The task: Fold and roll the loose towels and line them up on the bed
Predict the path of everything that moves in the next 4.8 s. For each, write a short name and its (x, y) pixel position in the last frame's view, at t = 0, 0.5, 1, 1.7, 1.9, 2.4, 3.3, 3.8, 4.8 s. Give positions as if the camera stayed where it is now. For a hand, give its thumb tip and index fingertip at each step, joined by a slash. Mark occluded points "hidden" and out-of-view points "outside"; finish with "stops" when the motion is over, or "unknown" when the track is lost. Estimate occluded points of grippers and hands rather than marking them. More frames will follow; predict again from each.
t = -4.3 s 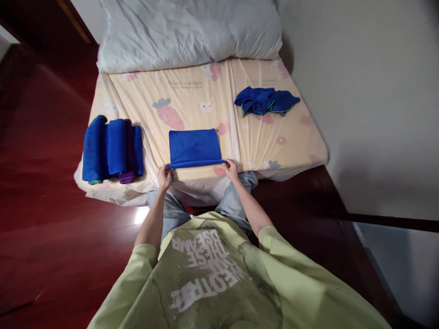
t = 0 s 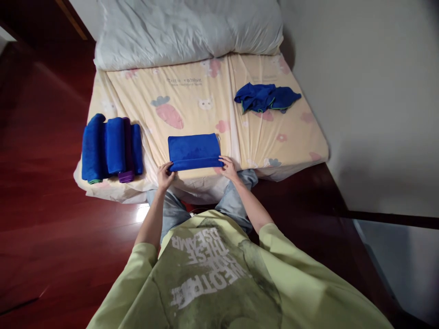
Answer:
right hand: (221, 168)/(217, 160) (222, 163)/(219, 159) (221, 159)/(222, 161) (221, 158)/(223, 163) (221, 158)/(223, 163) (221, 158)/(222, 163) (220, 158)/(221, 161) (220, 159)/(223, 161) (220, 165)/(217, 159)

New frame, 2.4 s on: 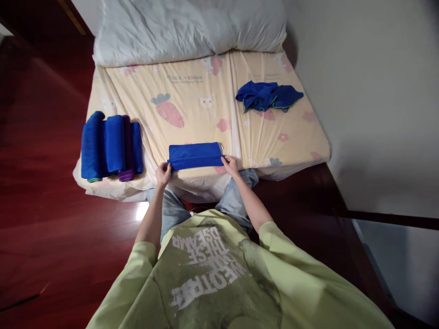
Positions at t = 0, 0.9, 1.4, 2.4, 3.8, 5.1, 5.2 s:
left hand: (170, 163)/(170, 166) (171, 163)/(170, 165) (170, 164)/(168, 164) (172, 167)/(173, 159) (170, 154)/(169, 160) (171, 166)/(173, 162) (170, 178)/(175, 173)
right hand: (222, 157)/(223, 162) (221, 157)/(222, 160) (221, 158)/(224, 160) (221, 164)/(217, 158) (218, 149)/(219, 153) (211, 150)/(214, 150) (209, 152)/(212, 151)

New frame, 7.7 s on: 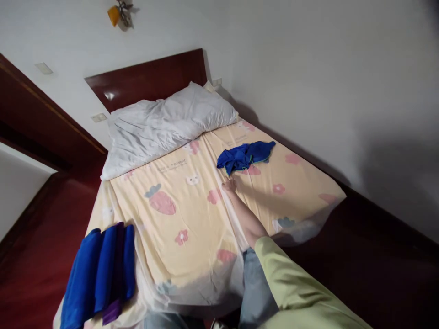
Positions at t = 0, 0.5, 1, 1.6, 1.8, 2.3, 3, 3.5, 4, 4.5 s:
blue towel with green trim: (252, 154) (252, 155) (278, 153) (204, 221) (211, 213) (250, 221) (246, 211) (276, 206) (231, 240) (201, 238)
right hand: (223, 184)/(224, 176) (255, 171)/(258, 158) (304, 122)/(293, 88) (148, 263)/(157, 231) unknown

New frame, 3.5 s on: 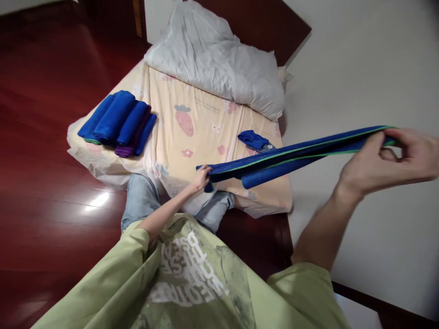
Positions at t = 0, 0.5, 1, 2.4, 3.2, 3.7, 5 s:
blue towel with green trim: (281, 163) (242, 163) (235, 147) (233, 110) (207, 160) (203, 159) (201, 158)
left hand: (208, 177)/(214, 173) (165, 125)/(174, 122) (171, 83)/(159, 86) (182, 28)/(172, 30) (160, 167)/(158, 170) (168, 130)/(169, 131) (176, 115)/(171, 113)
right hand: (374, 142)/(379, 130) (344, 156)/(351, 151) (328, 165)/(333, 160) (306, 138)/(304, 140) (242, 191)/(245, 191) (249, 162)/(248, 161) (244, 147)/(243, 147)

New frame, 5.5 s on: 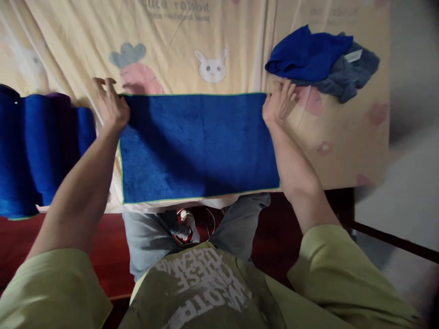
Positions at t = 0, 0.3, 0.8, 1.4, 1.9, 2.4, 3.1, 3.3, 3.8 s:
left hand: (130, 96)/(116, 85) (191, 123)/(185, 106) (152, 111)/(135, 99) (150, 193)/(137, 177) (178, 249)/(184, 238) (183, 238)/(186, 232) stops
right hand: (273, 86)/(273, 96) (205, 119)/(204, 106) (265, 105)/(271, 99) (260, 179)/(267, 166) (248, 218)/(253, 204) (215, 218)/(213, 217) (207, 211)/(207, 208) (205, 206)/(206, 205) (207, 202)/(207, 201)

